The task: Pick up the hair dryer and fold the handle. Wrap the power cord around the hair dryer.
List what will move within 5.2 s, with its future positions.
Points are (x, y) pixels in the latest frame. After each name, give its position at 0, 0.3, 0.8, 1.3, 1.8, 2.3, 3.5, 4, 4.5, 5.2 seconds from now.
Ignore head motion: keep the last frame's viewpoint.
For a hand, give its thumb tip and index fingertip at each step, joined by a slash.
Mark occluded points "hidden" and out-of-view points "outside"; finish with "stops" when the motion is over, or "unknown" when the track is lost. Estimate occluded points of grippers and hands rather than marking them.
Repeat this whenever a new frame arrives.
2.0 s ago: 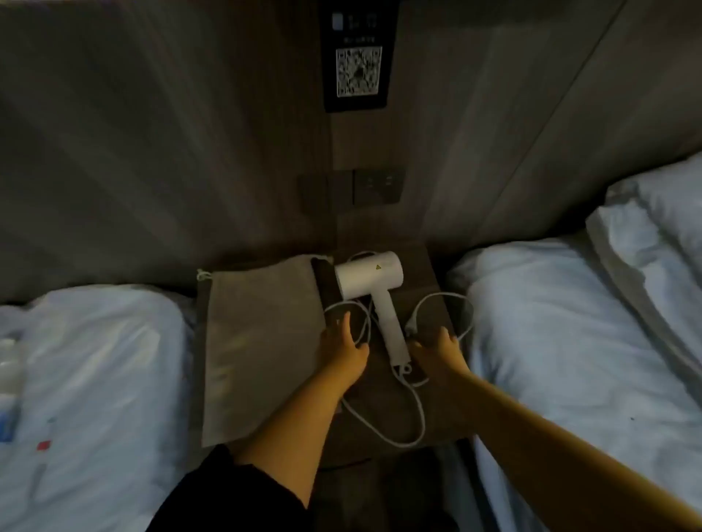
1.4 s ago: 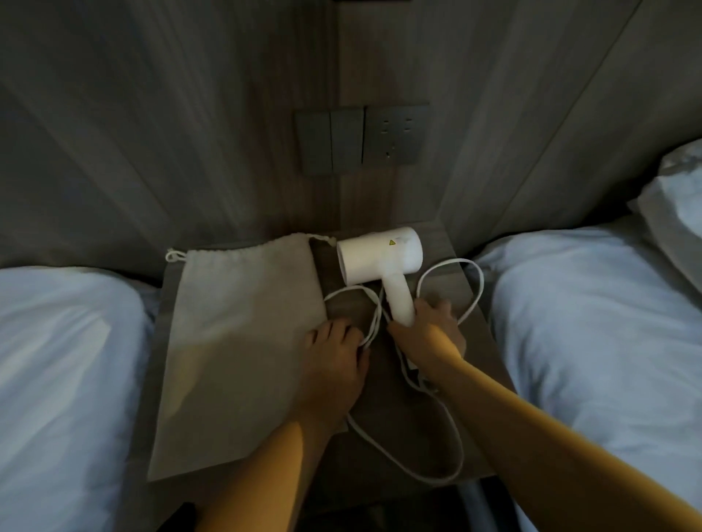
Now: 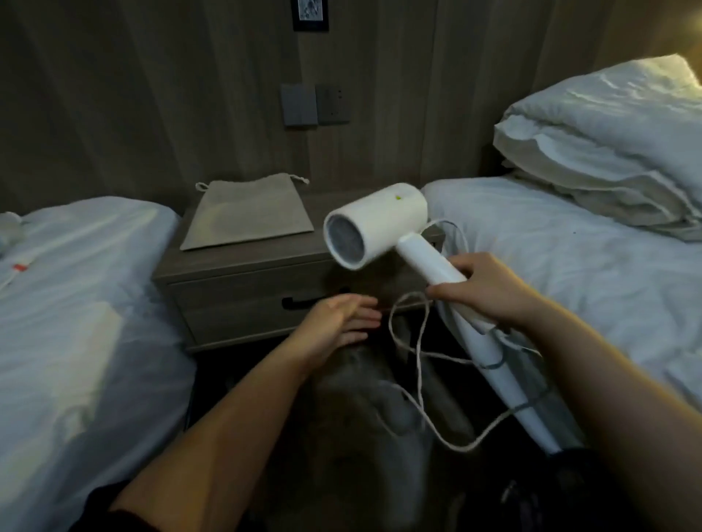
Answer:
white hair dryer with cord: (393, 230) (336, 319) (311, 311) (329, 317) (342, 317) (342, 311) (371, 335) (347, 297) (364, 289) (334, 269)
left hand: (359, 299)/(379, 303) (323, 288)/(340, 312) (301, 302)/(311, 298) (325, 307)/(327, 295) (336, 308)/(337, 293) (341, 291)/(329, 288) (360, 367)/(361, 310) (345, 334)/(333, 292) (357, 318)/(363, 308) (341, 293)/(320, 283)
right hand: (425, 289)/(435, 288) (396, 353)/(395, 333) (432, 290)/(436, 304) (412, 298)/(413, 316) (381, 313)/(415, 337) (388, 301)/(401, 337) (367, 304)/(394, 301) (418, 246)/(411, 224) (409, 255)/(396, 250) (384, 319)/(367, 324)

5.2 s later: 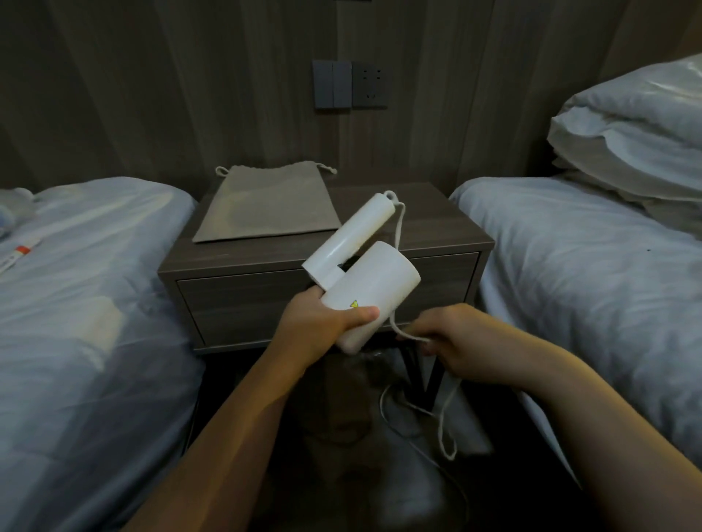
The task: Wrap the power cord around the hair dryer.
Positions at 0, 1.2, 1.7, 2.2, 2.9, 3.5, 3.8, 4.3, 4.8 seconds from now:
white hair dryer with cord: (367, 280) (413, 356) (408, 358) (428, 392) (386, 294) (382, 298) (388, 308) (408, 344) (420, 379)
left hand: (373, 308)/(348, 291) (426, 388)/(412, 345) (406, 401)/(392, 345) (398, 427)/(413, 383) (374, 305)/(383, 309) (395, 326)/(357, 298) (401, 343)/(357, 298) (405, 381)/(381, 326) (403, 422)/(400, 360)
right hand: (424, 344)/(402, 347) (400, 344)/(437, 332) (439, 334)/(415, 333) (458, 331)/(453, 323) (419, 312)/(426, 331) (426, 341)/(438, 355) (431, 363)/(449, 364) (410, 336)/(422, 337) (464, 321)/(440, 325)

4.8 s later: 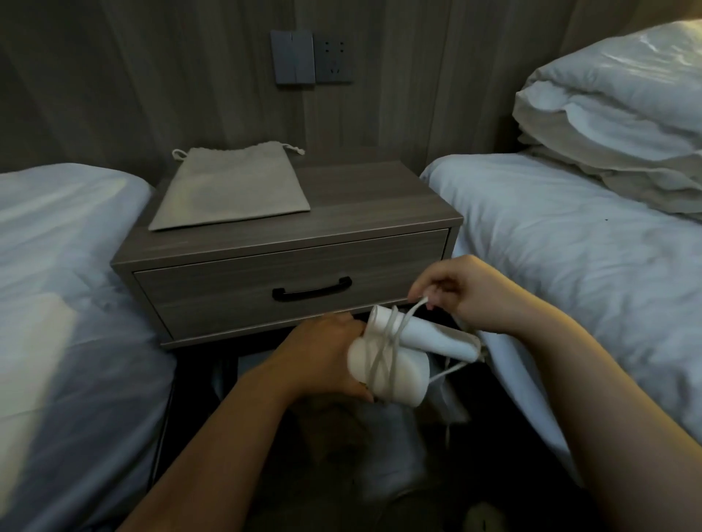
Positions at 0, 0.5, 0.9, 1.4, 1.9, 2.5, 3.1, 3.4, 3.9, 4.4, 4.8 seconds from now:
white hair dryer with cord: (395, 356) (427, 342) (459, 269) (446, 253) (435, 266) (414, 251) (438, 269) (440, 284) (444, 323) (445, 344) (454, 361)
left hand: (379, 400)/(375, 339) (406, 380)/(409, 341) (444, 282)/(452, 292) (451, 268)/(435, 259) (436, 274)/(421, 279) (425, 273)/(386, 254) (443, 299)/(406, 260) (448, 316)/(416, 272) (432, 356)/(420, 307) (427, 373)/(426, 328) (429, 376)/(444, 345)
right hand: (436, 296)/(412, 302) (422, 306)/(417, 299) (470, 285)/(457, 272) (469, 247)/(437, 266) (444, 270)/(448, 307) (470, 302)/(445, 292) (494, 324)/(519, 330) (488, 282)/(494, 278) (487, 292)/(476, 291) (462, 296)/(490, 297) (481, 296)/(484, 296)

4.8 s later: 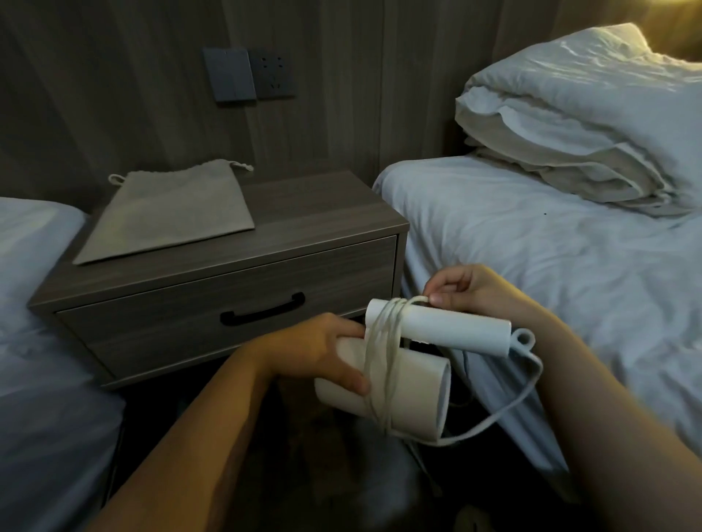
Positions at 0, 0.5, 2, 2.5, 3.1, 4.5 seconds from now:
white hair dryer with cord: (400, 371) (382, 290) (385, 292) (393, 278) (387, 266) (365, 272)
left hand: (371, 391)/(388, 356) (371, 307)/(369, 303) (366, 274)/(368, 261) (411, 340)/(376, 243) (401, 325)/(363, 234) (366, 319)/(347, 232)
right hand: (424, 301)/(425, 301) (403, 313)/(392, 299) (397, 268)/(387, 296) (397, 267)/(402, 288) (396, 264)/(393, 280) (398, 312)/(413, 331)

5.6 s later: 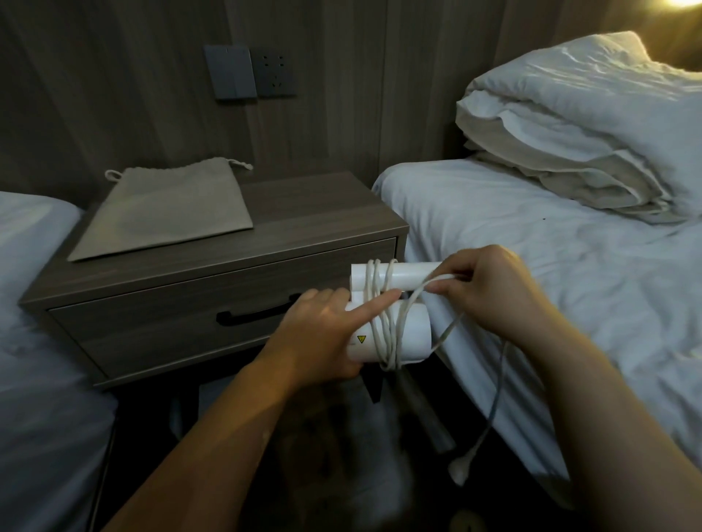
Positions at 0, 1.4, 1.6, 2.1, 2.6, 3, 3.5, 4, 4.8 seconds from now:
white hair dryer with cord: (391, 318) (394, 344) (392, 340) (399, 311) (378, 287) (376, 283) (368, 279) (367, 276) (351, 273)
left hand: (354, 359)/(386, 284) (349, 382)/(390, 318) (359, 380)/(394, 312) (386, 369)/(382, 279) (385, 330)/(359, 261) (387, 322)/(352, 252) (372, 319)/(337, 241) (372, 321)/(341, 242) (350, 314)/(330, 233)
right hand: (426, 285)/(428, 284) (449, 276)/(460, 279) (456, 272)/(460, 284) (424, 298)/(433, 303) (423, 292)/(419, 301) (395, 279)/(413, 308) (397, 274)/(406, 306) (390, 296)/(401, 319) (406, 312)/(384, 321)

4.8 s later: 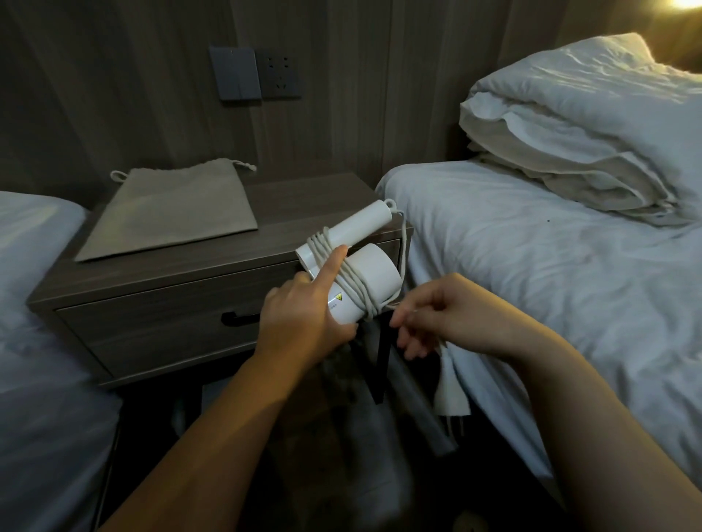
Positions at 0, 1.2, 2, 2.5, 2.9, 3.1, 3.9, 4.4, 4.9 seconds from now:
white hair dryer with cord: (356, 274) (372, 287) (392, 305) (391, 300) (397, 311) (395, 307) (371, 279) (381, 281) (392, 285)
left hand: (355, 316)/(336, 235) (369, 326)/(353, 248) (384, 355)/(384, 267) (383, 346)/(379, 255) (378, 352)/(384, 260) (379, 352)/(380, 257) (352, 305)/(362, 265) (368, 303)/(376, 278) (396, 320)/(366, 253)
right hand: (411, 314)/(389, 323) (428, 270)/(417, 282) (409, 280)/(409, 282) (401, 291)/(404, 264) (420, 351)/(390, 282) (407, 345)/(385, 272) (458, 234)/(432, 233) (423, 270)/(416, 265) (403, 261)/(395, 273)

